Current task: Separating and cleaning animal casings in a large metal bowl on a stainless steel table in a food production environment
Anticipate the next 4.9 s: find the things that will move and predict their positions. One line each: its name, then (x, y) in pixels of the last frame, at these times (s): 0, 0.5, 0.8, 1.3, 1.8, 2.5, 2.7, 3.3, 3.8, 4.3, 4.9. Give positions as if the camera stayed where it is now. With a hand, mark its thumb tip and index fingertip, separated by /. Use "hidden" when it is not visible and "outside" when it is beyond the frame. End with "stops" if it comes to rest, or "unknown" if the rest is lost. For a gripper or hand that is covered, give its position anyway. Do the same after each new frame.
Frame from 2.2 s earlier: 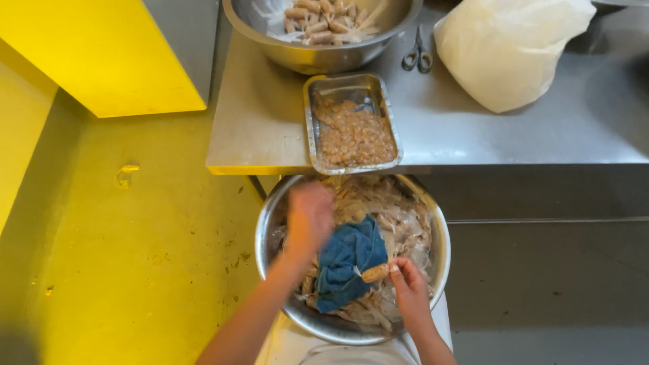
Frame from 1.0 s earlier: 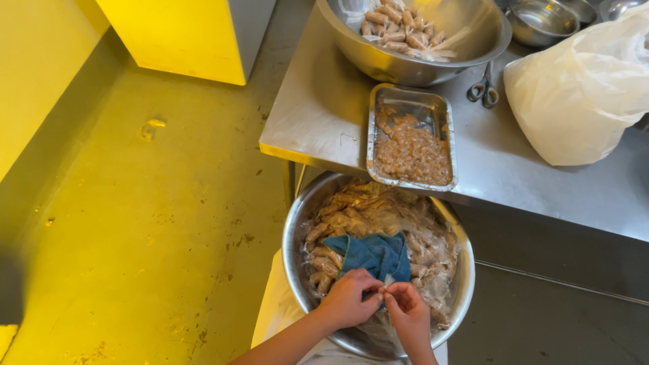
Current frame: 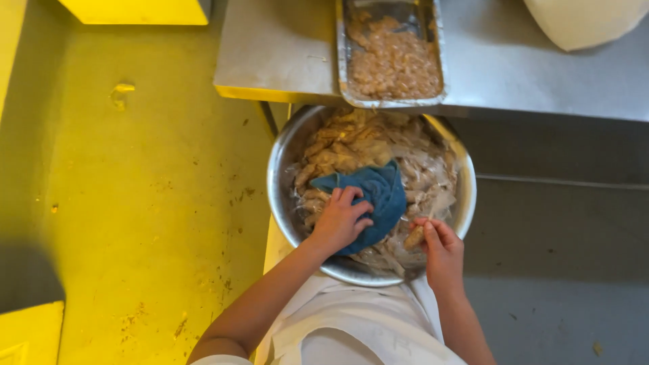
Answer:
blue cloth: (373, 203) (386, 198) (392, 210) (384, 209) stops
small sausage in clear casing: (415, 237) (378, 228) (367, 195) hidden hidden hidden hidden hidden hidden hidden hidden
small sausage in clear casing: hidden hidden hidden hidden hidden (397, 227) (390, 236) (391, 220) (465, 212) (408, 197) (375, 220)
left hand: (370, 222)/(369, 210) (383, 214)/(389, 227) (374, 188)/(381, 190) (447, 38)/outside (390, 152)/(387, 151) (401, 156)/(405, 169) (382, 151)/(384, 160) (389, 214)/(399, 196) (405, 161)/(404, 148) (385, 194)/(373, 152) (382, 192)/(383, 202)
right hand: (427, 224)/(419, 222) (379, 231)/(373, 234) (398, 222)/(390, 226) (449, 225)/(440, 219) (422, 237)/(415, 231) (409, 194)/(403, 195) (405, 211)/(399, 214) (390, 209)/(381, 214) (467, 219)/(457, 219) (408, 199)/(407, 203) (389, 203)/(388, 202)

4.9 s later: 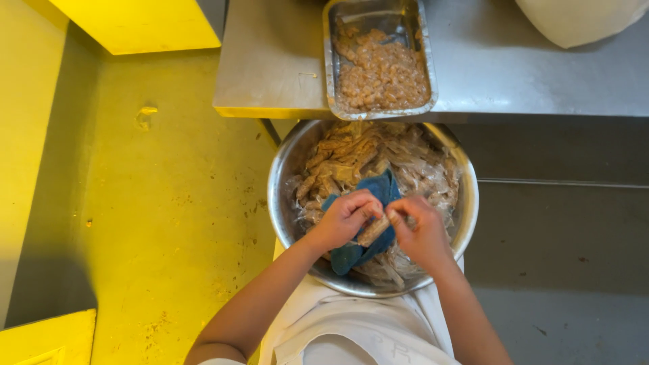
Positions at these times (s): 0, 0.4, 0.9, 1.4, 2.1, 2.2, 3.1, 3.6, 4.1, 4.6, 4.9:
blue cloth: (365, 221) (365, 221) (365, 221) (365, 221) (365, 221) (365, 221) (365, 221) (365, 221) (382, 230) (376, 242) (380, 247)
small sausage in clear casing: (373, 230) (367, 237) (389, 219) (397, 211) (402, 221) (408, 221) (390, 242) (398, 244) (414, 251) (374, 229) (378, 223)
left hand: (379, 202)/(380, 213) (317, 103)/(313, 77) (289, 112)/(301, 98) (381, 181)/(383, 186) (302, 76)/(308, 75) (306, 78)/(315, 61) (392, 238)/(387, 240) (392, 239)/(396, 242) (387, 223)/(383, 219) (368, 214)/(371, 222) (389, 231)/(391, 215)
right hand: (388, 213)/(386, 212) (385, 223)/(381, 225) (411, 211)/(407, 213) (422, 205)/(420, 204) (422, 216)/(419, 217) (426, 220)/(424, 216) (393, 240)/(400, 237) (397, 240)/(392, 234) (420, 236)/(411, 236) (380, 237)/(375, 241) (385, 229)/(379, 233)

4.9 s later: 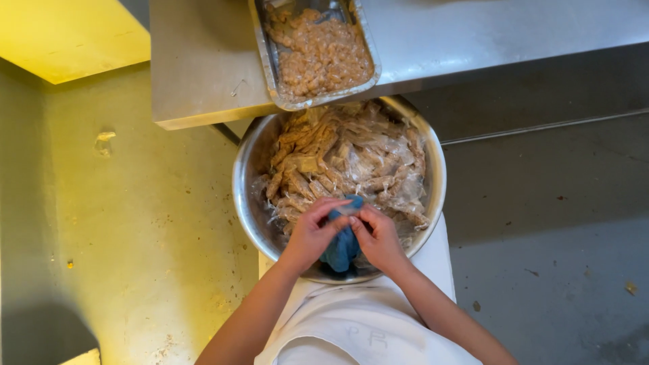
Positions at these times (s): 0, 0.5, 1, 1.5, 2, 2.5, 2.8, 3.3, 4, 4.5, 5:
blue cloth: (342, 238) (336, 227) stops
small sausage in clear casing: (343, 212) (324, 202) hidden hidden hidden hidden hidden hidden hidden hidden hidden
small sausage in clear casing: hidden hidden hidden hidden (384, 176) (374, 204) (371, 201) (353, 221) (367, 215) (363, 199) (365, 202)
left hand: (352, 219)/(352, 202) (326, 197)/(326, 179) (343, 61)/outside (352, 130)/(354, 125) (382, 163)/(386, 162) (373, 160)/(384, 148) (372, 171)/(374, 179) (341, 163)/(348, 170) (251, 109)/(256, 97) (261, 113)/(263, 111) (372, 184)/(370, 176)
right hand: (352, 217)/(347, 222) (358, 210)/(352, 214) (396, 205)/(390, 195) (363, 231)/(356, 228) (387, 175)/(378, 175) (380, 190)/(370, 202) (375, 197)/(368, 203) (367, 208)/(351, 212) (367, 212)/(362, 221) (389, 186)/(383, 186) (386, 181)/(382, 179)

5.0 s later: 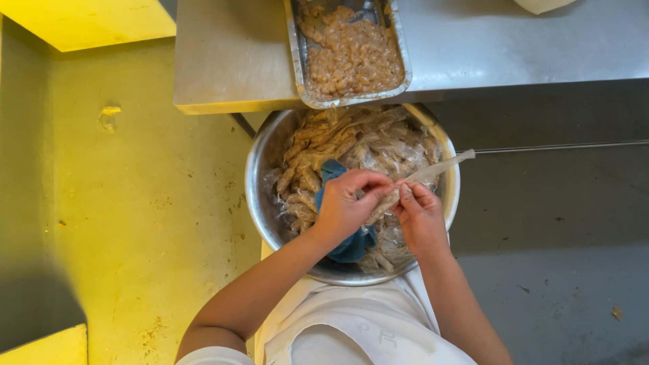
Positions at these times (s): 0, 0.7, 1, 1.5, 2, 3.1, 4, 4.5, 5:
small sausage in clear casing: (382, 206) (381, 220) (384, 229) (380, 234) (383, 217) (351, 177) (376, 183) (381, 191) (375, 194)
left hand: (395, 190)/(394, 181) (394, 186)/(410, 174) (376, 189)/(383, 187) (374, 211)/(370, 208) (382, 218)/(377, 210) (361, 190)/(368, 201) (289, 106)/(288, 106) (368, 179)/(363, 183) (278, 76)/(283, 74)
right hand: (403, 186)/(398, 184) (393, 189)/(385, 197) (385, 207)/(375, 208) (374, 219)/(370, 216) (382, 213)/(379, 216) (378, 165)/(373, 169) (404, 179)/(402, 178) (395, 184)/(392, 183) (402, 187)/(399, 185)

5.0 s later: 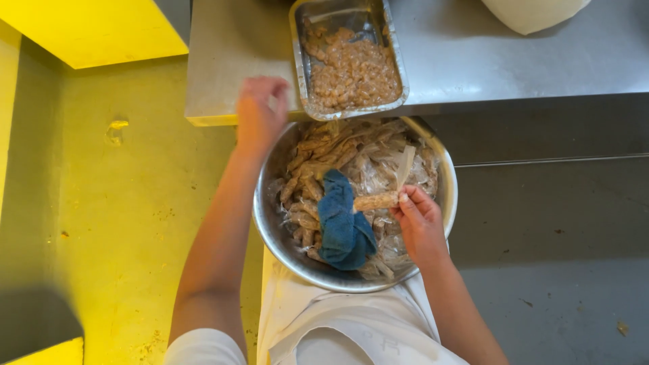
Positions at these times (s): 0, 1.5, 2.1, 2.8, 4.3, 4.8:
blue cloth: (344, 223) (344, 223) (358, 229) (349, 230) (326, 210) (326, 210)
small sausage in clear casing: (375, 202) (367, 230) (379, 241) (339, 215) hidden hidden
small sausage in clear casing: hidden hidden hidden hidden (438, 194) (395, 217)
left hand: (283, 91)/(288, 89) (363, 228)/(363, 227) (355, 211)/(353, 204) (342, 203)/(348, 214) (342, 81)/(359, 35) (399, 143)/(411, 164)
right hand: (401, 196)/(399, 193) (374, 229)/(372, 224) (380, 225)/(372, 224) (355, 237)/(350, 236) (451, 190)/(445, 198) (400, 184)/(393, 181)

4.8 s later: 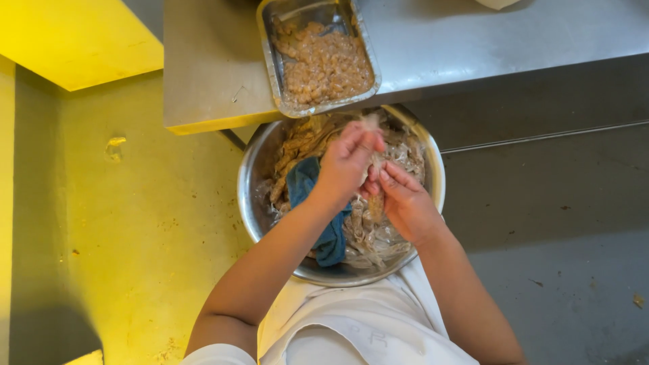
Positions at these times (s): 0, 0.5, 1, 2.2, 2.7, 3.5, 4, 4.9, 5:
small sausage in clear casing: (375, 206) (368, 221) (363, 207) (344, 188) (337, 221) (362, 186) (364, 193) (351, 220) (348, 223)
left hand: (371, 131)/(386, 151) (331, 126)/(343, 129) (358, 208)/(359, 203) (338, 186)/(336, 192) (253, 115)/(247, 89) (342, 177)/(351, 176) (250, 91)/(248, 80) (349, 223)/(350, 217) (346, 225)/(346, 221)
right hand: (378, 172)/(371, 170) (372, 200)/(362, 203) (363, 210)/(363, 213) (356, 172)/(353, 176) (353, 206)/(350, 205) (375, 181)/(371, 180) (381, 189)/(379, 187) (352, 220)/(356, 212) (347, 226)/(348, 223)

